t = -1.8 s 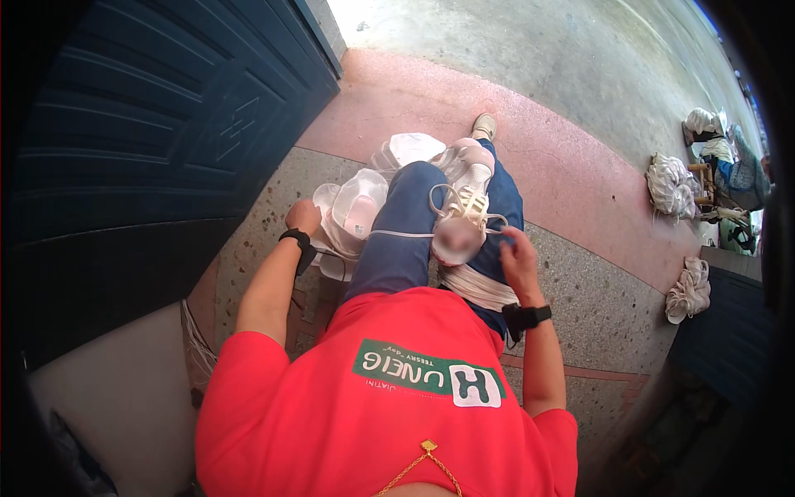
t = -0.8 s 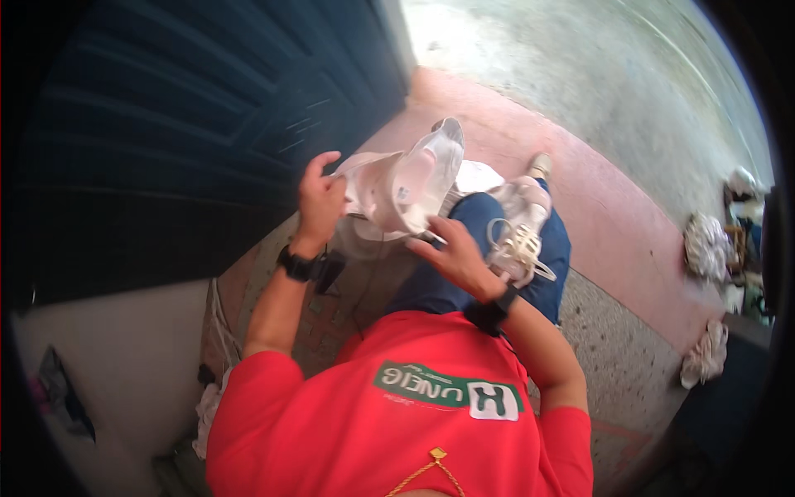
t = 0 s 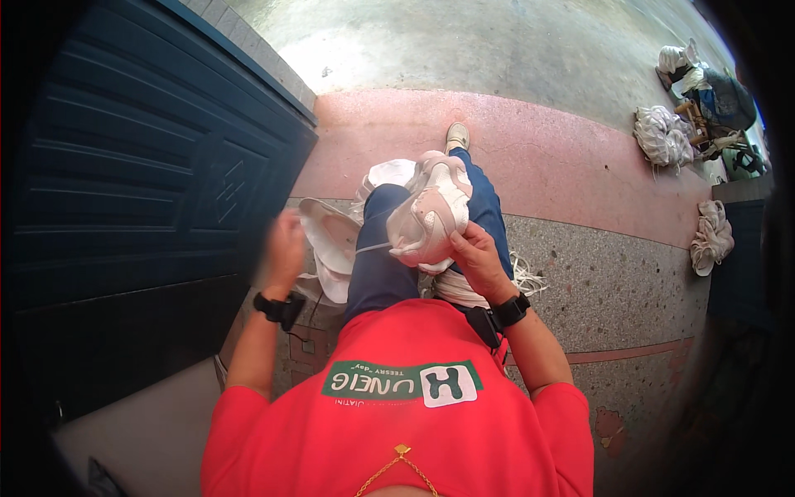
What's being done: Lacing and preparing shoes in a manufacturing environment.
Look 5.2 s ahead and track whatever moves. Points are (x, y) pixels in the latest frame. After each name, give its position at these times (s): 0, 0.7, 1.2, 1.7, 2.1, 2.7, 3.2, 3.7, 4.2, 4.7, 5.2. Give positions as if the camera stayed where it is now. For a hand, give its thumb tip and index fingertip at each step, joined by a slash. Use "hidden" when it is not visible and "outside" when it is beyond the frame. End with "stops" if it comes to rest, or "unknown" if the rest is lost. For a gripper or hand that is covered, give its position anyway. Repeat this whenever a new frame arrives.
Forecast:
pink and white shoe upper: (429, 224) (436, 247) (427, 253) (432, 229) (430, 232) (423, 233) (431, 231) stops
strung bunch of white shoe uppers: (330, 242) (330, 242) (330, 242) (330, 242) (330, 242) (326, 253) (328, 184) (323, 211) stops
flat white shoelace: hidden hidden hidden hidden hidden hidden hidden hidden hidden (448, 273) (490, 212)
left hand: (300, 229)/(291, 213) (404, 252)/(404, 249) (401, 263)/(399, 260) (419, 242)/(410, 238) (339, 237)/(321, 223) (307, 277)/(306, 277) (277, 173)/(278, 173) (290, 210)/(289, 210) (332, 192)/(334, 188) (441, 279)/(437, 277) (447, 221)/(448, 235)
right hand: (449, 236)/(437, 224) (463, 270)/(468, 249) (442, 273)/(446, 260) (451, 249)/(457, 240) (446, 231)/(442, 224) (400, 220)/(408, 220) (435, 162)/(439, 166) (467, 181)/(467, 180) (460, 284)/(465, 281) (458, 273)/(461, 276) (524, 219)/(523, 223)

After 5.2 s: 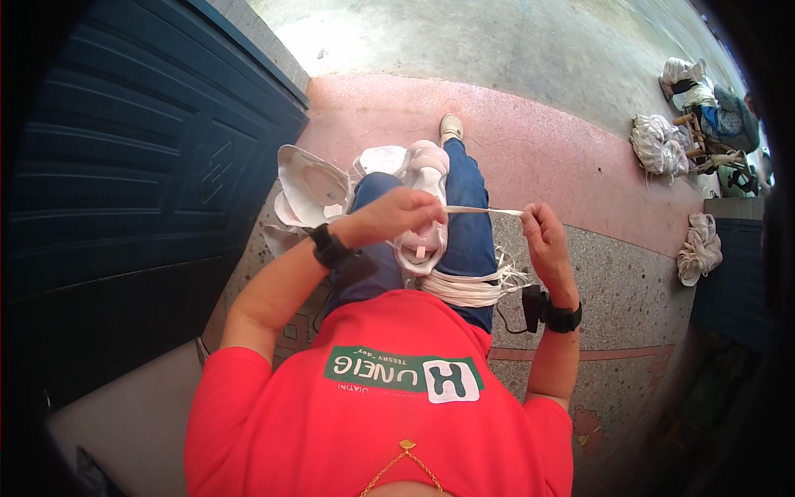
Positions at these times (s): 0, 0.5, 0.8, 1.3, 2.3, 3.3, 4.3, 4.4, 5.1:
flat white shoelace: (484, 211) (426, 218) (434, 198) (440, 198) (431, 195) (434, 197) (443, 201) (431, 197) (429, 194)
left hand: (439, 217)/(439, 231) (420, 207)/(417, 213) (428, 201)/(421, 196) (428, 198)/(423, 196) (428, 198)/(421, 195) (431, 197)/(423, 194) (409, 194)/(416, 187) (373, 181)/(376, 176) (214, 135)/(216, 129)
right hand: (518, 221)/(517, 225) (439, 221)/(436, 219) (449, 199)/(448, 201) (445, 201)/(447, 203) (442, 196)/(441, 198) (445, 198)/(446, 199) (461, 212)/(463, 202) (481, 221)/(482, 213) (652, 244)/(649, 230)

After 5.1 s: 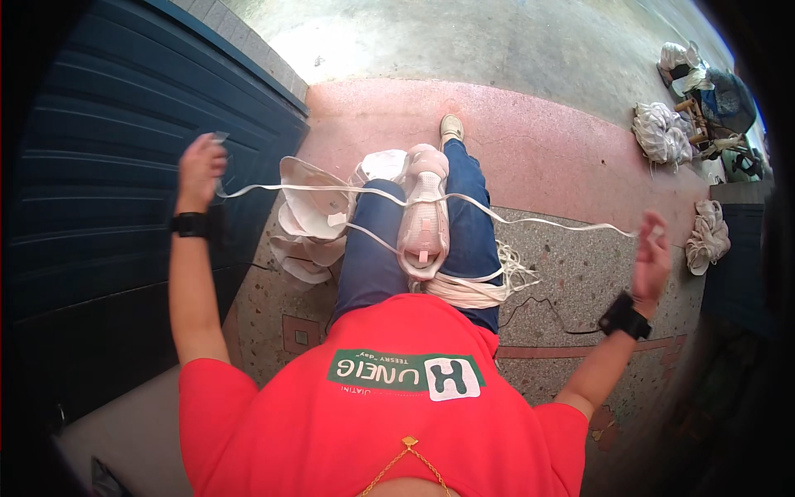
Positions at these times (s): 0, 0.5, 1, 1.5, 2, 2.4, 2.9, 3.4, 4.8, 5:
flat white shoelace: (426, 200) (444, 199) (435, 199) (434, 199) (429, 200) (428, 201) (428, 204) (460, 193) (432, 204) (442, 202)
left hand: (211, 146)/(213, 140) (408, 206)/(406, 211) (404, 202)/(400, 202) (412, 200)/(408, 201) (419, 212)/(408, 206) (412, 210)/(407, 208) (412, 207)/(412, 208) (449, 168)/(451, 165) (421, 233)/(427, 222) (441, 233)/(444, 226)
right hand: (659, 242)/(656, 228) (454, 214)/(456, 215) (456, 213)/(459, 215) (456, 207)/(454, 206) (449, 206)/(447, 206) (439, 203)/(446, 204) (445, 215)/(447, 210) (437, 221)/(437, 217) (437, 240)/(443, 242) (461, 218)/(454, 218)

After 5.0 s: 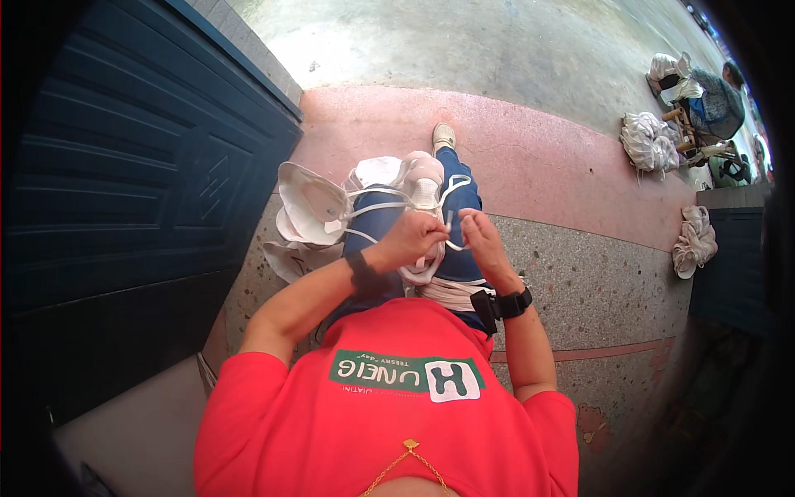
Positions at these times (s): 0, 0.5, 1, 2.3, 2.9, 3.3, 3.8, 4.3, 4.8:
flat white shoelace: (440, 206) (436, 213) (421, 209) (527, 184) (521, 172) (423, 209) stops
left hand: (440, 235)/(442, 229) (436, 219)/(437, 220) (400, 194)/(402, 184) (436, 207)/(433, 203) (444, 208)/(451, 204) (188, 104)/(184, 117) (389, 208)/(390, 216) (397, 211)/(394, 212) (408, 215)/(405, 214)
right hand: (458, 222)/(450, 222) (443, 215)/(435, 210) (452, 208)/(439, 209) unknown

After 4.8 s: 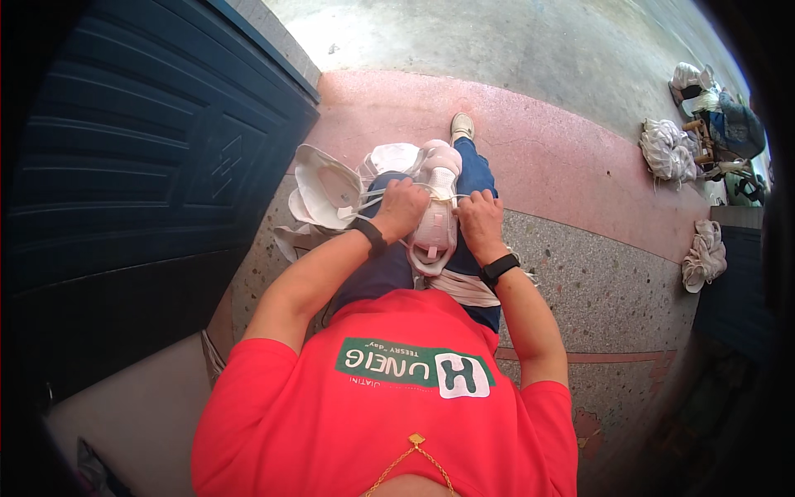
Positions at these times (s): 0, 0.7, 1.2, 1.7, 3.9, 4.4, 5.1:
flat white shoelace: (442, 199) (458, 203) (461, 182) (510, 221) (517, 204) (440, 209) (435, 204)
left hand: (424, 205)/(421, 203) (439, 206)/(438, 204) (450, 187)/(446, 183) (445, 199)/(445, 194) (484, 225)/(490, 222) (256, 124)/(266, 133) (409, 211)/(407, 212)
right hand: (460, 212)/(465, 212) (459, 218)/(459, 215) (455, 217)/(454, 216) (767, 279)/(769, 284) unknown

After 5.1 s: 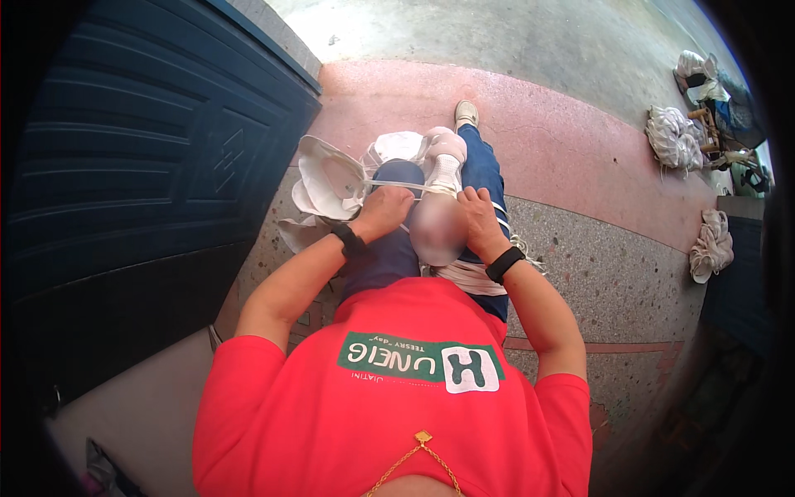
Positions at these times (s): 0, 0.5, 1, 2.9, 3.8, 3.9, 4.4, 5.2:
left hand: (413, 199)/(411, 200) (427, 197)/(419, 200) (425, 211)/(420, 202) (432, 164)/(436, 161) (441, 200)/(437, 197) (440, 206)/(437, 201) (434, 195)/(433, 198) (442, 205)/(440, 203)
right hand: (459, 213)/(459, 214) (461, 207)/(469, 208) (464, 216)/(468, 213) (454, 214)/(455, 213) (444, 206)/(447, 203) (446, 208)/(447, 201) (442, 202)/(442, 194) (445, 202)/(441, 201)

